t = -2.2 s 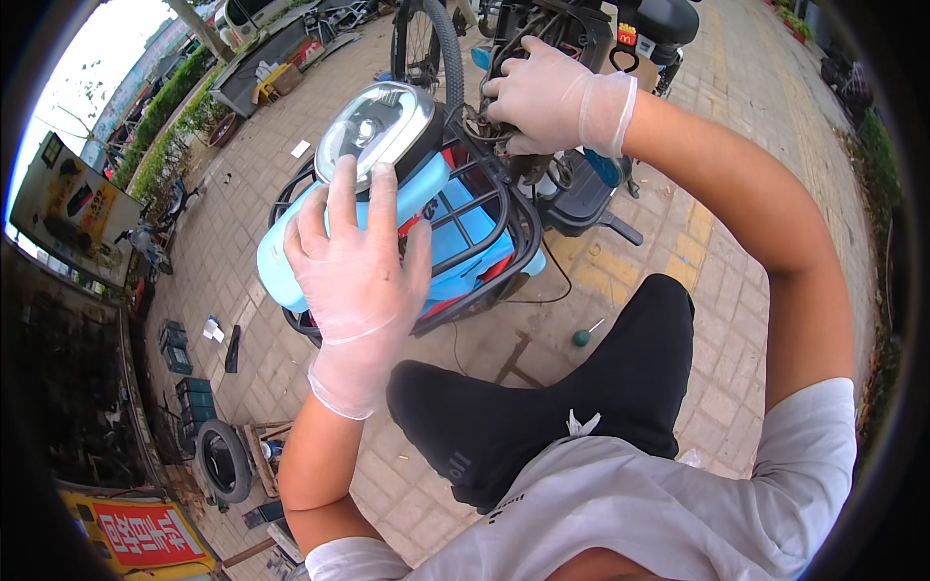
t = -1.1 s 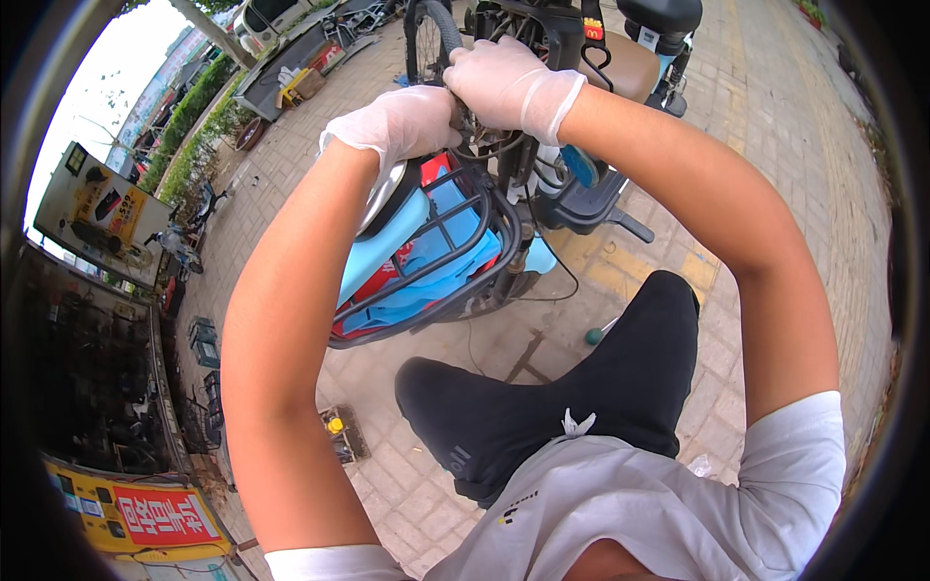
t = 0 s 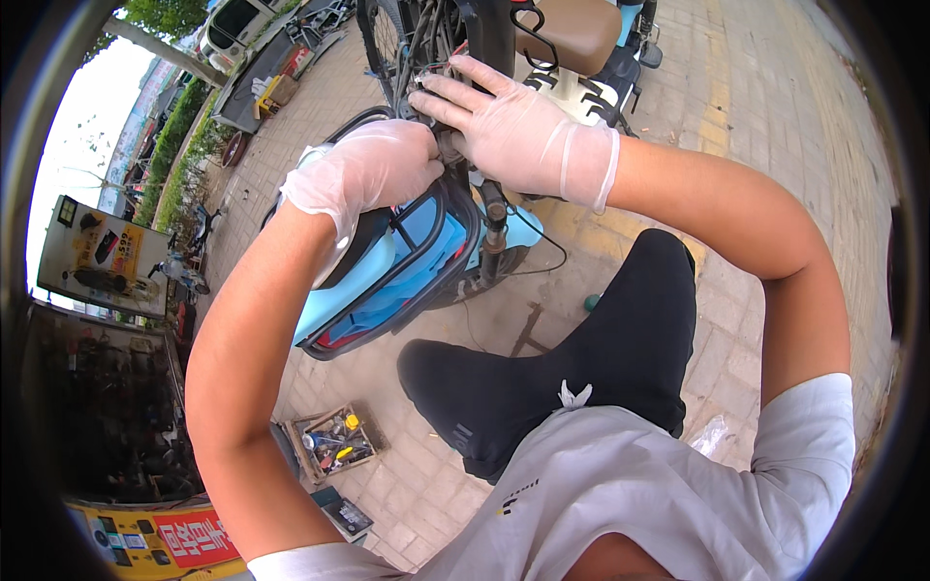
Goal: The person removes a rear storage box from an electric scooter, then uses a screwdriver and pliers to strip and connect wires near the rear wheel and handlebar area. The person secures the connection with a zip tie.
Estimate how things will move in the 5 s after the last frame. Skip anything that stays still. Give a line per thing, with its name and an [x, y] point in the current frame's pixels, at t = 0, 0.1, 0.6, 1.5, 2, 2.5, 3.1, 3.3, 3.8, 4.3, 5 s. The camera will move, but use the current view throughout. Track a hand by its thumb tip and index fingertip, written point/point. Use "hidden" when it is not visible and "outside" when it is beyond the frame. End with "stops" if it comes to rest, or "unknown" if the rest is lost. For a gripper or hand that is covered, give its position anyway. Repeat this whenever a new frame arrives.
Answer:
thin black cable: [561, 251] [561, 251] [561, 251] [561, 251] [561, 251] [538, 240] [545, 245] [546, 238] [549, 205] [555, 174] [546, 216]
left hand: [433, 167]/[418, 172] [434, 172]/[418, 172] [413, 166]/[366, 145] [424, 305]/[419, 301] [419, 297]/[425, 294] [574, 309]/[582, 310] [490, 273]/[458, 260] [485, 266]/[443, 236] [481, 242]/[443, 220] [468, 256]/[437, 233] [504, 253]/[449, 237]
right hand: [480, 148]/[460, 128] [475, 157]/[449, 137] [503, 275]/[504, 271] [564, 206]/[578, 214] [506, 191]/[507, 189] [529, 209]/[529, 218] [520, 221]/[520, 224] [511, 199]/[503, 208] [559, 164]/[521, 167] [575, 157]/[535, 138] [566, 212]/[543, 210]

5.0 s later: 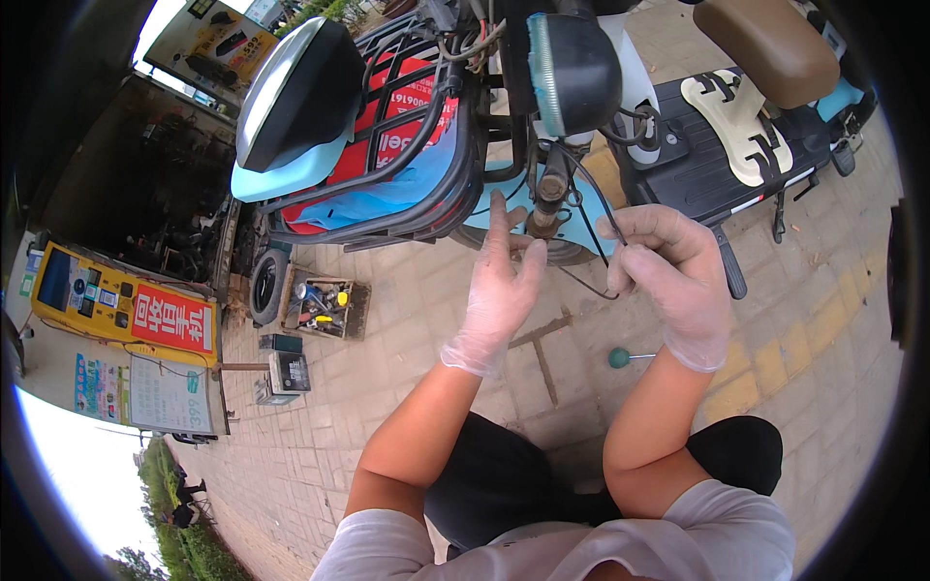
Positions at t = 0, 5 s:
thin black cable: [618, 237] [580, 306]
left hand: [542, 245]/[491, 186] [527, 281]/[528, 274]

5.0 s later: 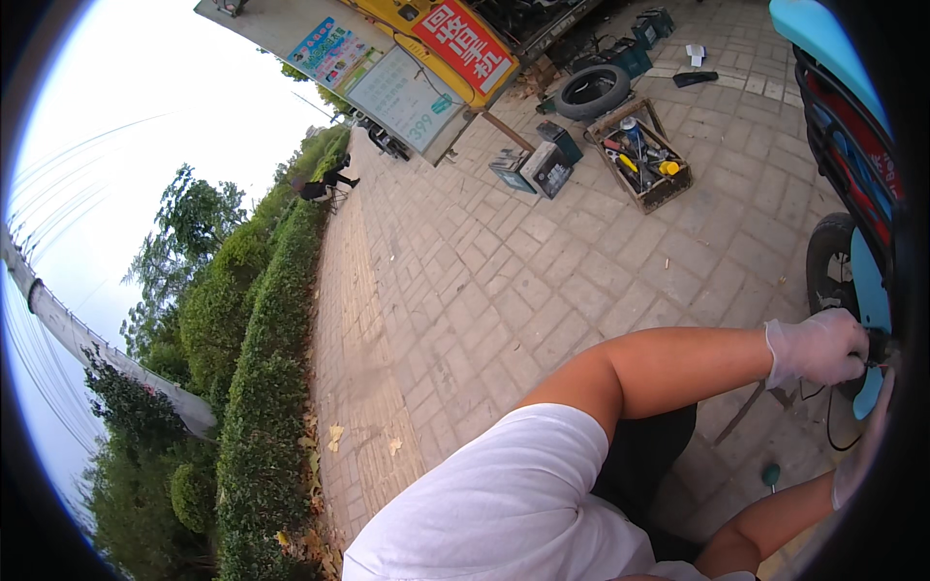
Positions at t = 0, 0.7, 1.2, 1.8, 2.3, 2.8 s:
thin black cable: [831, 424] [831, 426] [829, 420] [835, 416] [863, 429] hidden
left hand: [851, 371]/[851, 365] [857, 361]/[860, 358] [859, 361]/[861, 347] [870, 344]/[879, 332] unknown

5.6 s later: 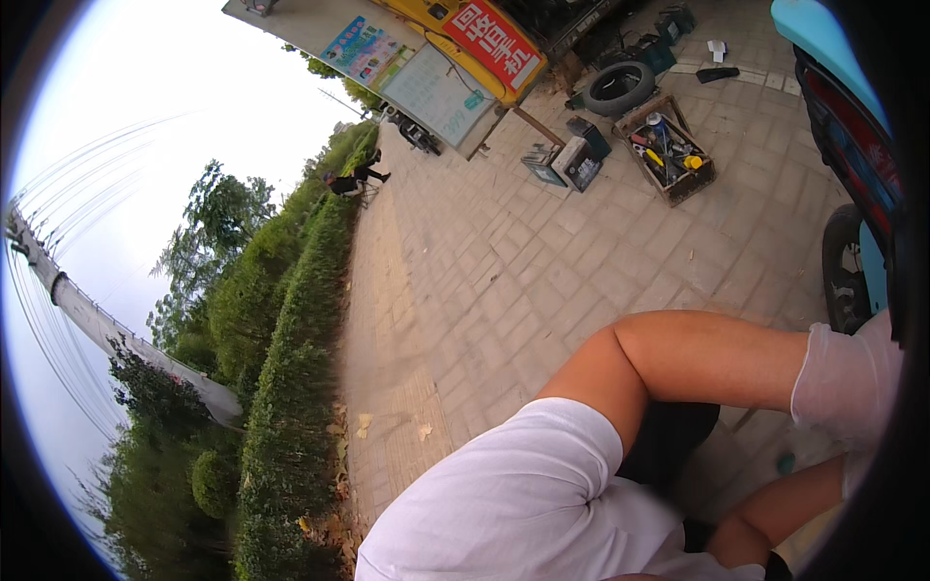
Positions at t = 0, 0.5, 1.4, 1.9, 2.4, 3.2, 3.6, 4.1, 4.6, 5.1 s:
thin black cable: hidden hidden [851, 422] [869, 387] [868, 370] [840, 403] [841, 407] [841, 408] [841, 399] [840, 394]

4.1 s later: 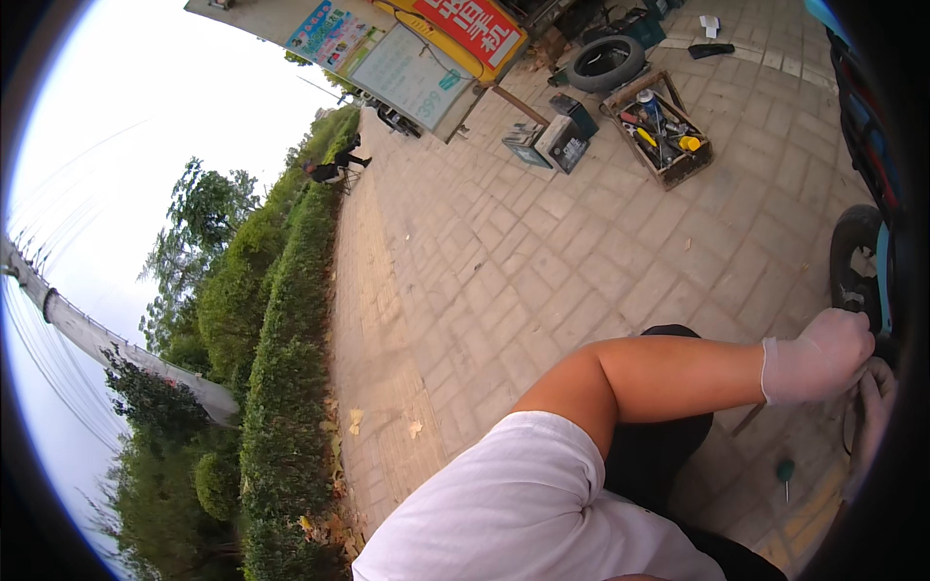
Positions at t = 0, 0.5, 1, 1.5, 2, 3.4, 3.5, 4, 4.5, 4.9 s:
thin black cable: [846, 433] [846, 422] [847, 422] [841, 442] [839, 439] [838, 451] stops
left hand: [848, 370]/[848, 360] [844, 381]/[847, 359] [847, 367]/[848, 345] [853, 409]/[859, 395] [859, 387]/[853, 369] [855, 394]/[851, 375] [860, 390]/[854, 374] [862, 397]/[857, 381] [867, 399]/[860, 380] [860, 407]/[861, 382]
right hand: [868, 371]/[862, 384] [869, 370]/[863, 366] [869, 343]/[861, 356] unknown

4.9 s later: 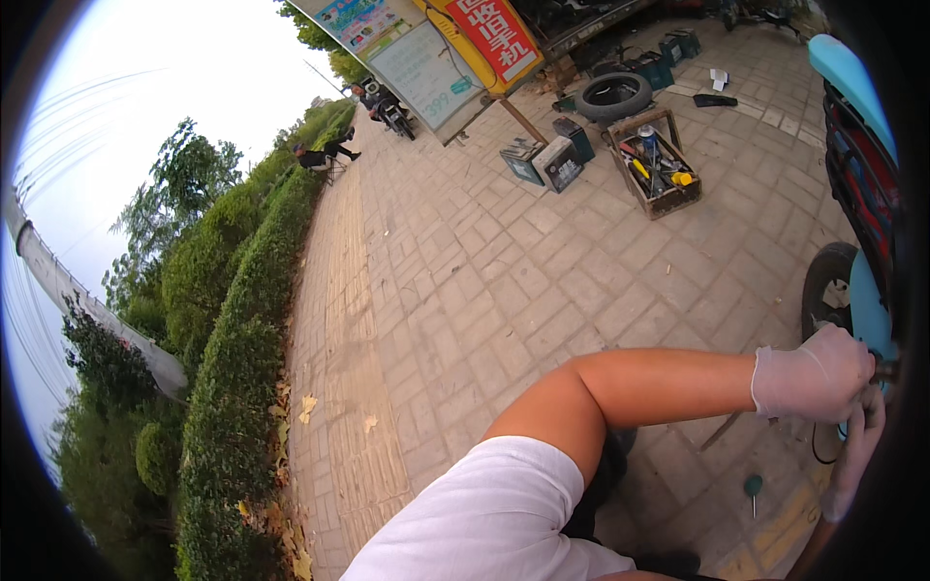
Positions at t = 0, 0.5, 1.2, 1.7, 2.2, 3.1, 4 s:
left hand: [838, 403]/[837, 382] [837, 397]/[834, 380] [854, 394]/[849, 379] [857, 401]/[852, 391] [863, 376]/[856, 379] [865, 377]/[863, 370] [861, 414]/[867, 402]
right hand: [856, 402]/[856, 419] [847, 412]/[849, 422] [856, 415]/[857, 426] [860, 412]/[859, 424] [856, 419]/[856, 427] [864, 398]/[873, 363] [850, 423]/[848, 415]

